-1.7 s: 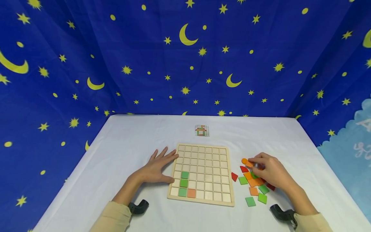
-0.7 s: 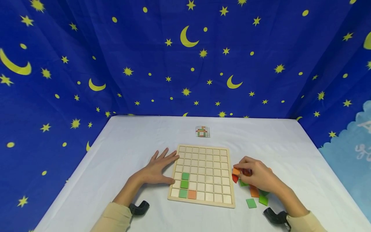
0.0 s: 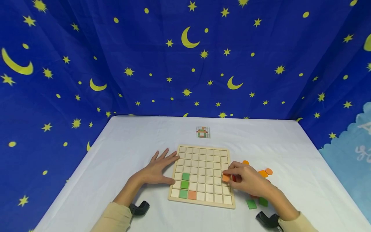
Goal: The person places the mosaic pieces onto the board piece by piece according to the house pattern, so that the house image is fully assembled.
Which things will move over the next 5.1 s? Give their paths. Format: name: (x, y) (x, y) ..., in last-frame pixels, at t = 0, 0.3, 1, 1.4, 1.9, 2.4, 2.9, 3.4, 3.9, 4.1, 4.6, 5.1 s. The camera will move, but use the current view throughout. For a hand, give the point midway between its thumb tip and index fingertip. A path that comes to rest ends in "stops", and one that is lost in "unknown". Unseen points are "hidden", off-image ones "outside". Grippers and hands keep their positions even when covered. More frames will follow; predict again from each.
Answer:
salmon orange square tile: (226, 178) (221, 182) (211, 188) (207, 191) (202, 194) stops
right hand: (224, 179) (220, 183) (209, 189) (205, 193) (200, 196) (199, 197) (199, 197) (198, 198) (205, 191) (210, 188) (221, 180) (235, 179)

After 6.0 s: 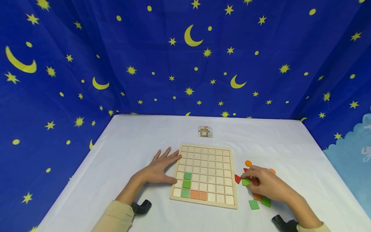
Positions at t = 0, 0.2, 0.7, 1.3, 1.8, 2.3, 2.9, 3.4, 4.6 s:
lime green square tile: (246, 182) (245, 181) (244, 179) (233, 182) (225, 186) (220, 188) (214, 193) (212, 196) (212, 197)
right hand: (243, 183) (242, 183) (241, 181) (230, 183) (222, 187) (216, 190) (210, 196) (208, 199) (219, 195)

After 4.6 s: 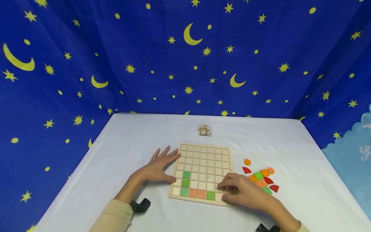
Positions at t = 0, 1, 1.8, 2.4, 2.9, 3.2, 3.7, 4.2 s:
mint green square tile: (253, 204) (253, 204) (250, 202) (250, 200) (247, 197) (242, 193) (235, 188) (227, 187)
right hand: (218, 194) (240, 190) (249, 201) (249, 202) (245, 199) (241, 195) (233, 190) (225, 189)

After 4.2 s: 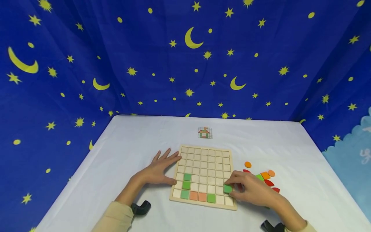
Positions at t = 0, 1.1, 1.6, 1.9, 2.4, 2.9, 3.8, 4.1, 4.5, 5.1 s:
mint green square tile: (228, 189) (219, 187) (215, 185) (213, 186) stops
right hand: (226, 191) (217, 189) (213, 188) (211, 189) (209, 190) (209, 191) (218, 185) (225, 183) (234, 183) (247, 187)

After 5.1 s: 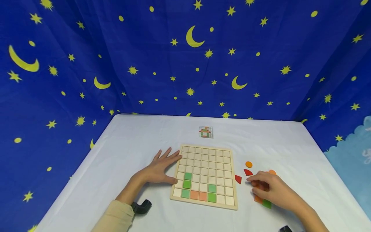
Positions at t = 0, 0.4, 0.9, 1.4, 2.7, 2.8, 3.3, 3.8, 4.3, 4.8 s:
mint green square tile: (270, 194) (270, 194) (270, 194) (278, 195) (258, 187) (256, 186) (245, 182) (235, 178) (229, 178) (223, 177)
right hand: (248, 187) (256, 194) (265, 198) (274, 197) (255, 188) (254, 187) (243, 182) (233, 179) (226, 178) (221, 179)

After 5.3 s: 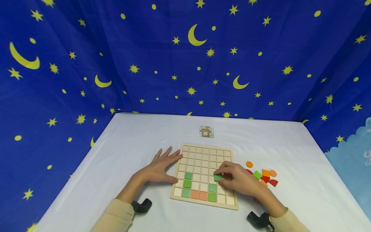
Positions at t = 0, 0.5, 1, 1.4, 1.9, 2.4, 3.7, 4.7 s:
right hand: (215, 179) (211, 180) (210, 181) (212, 179) (223, 181) (231, 181) (254, 181) (248, 180)

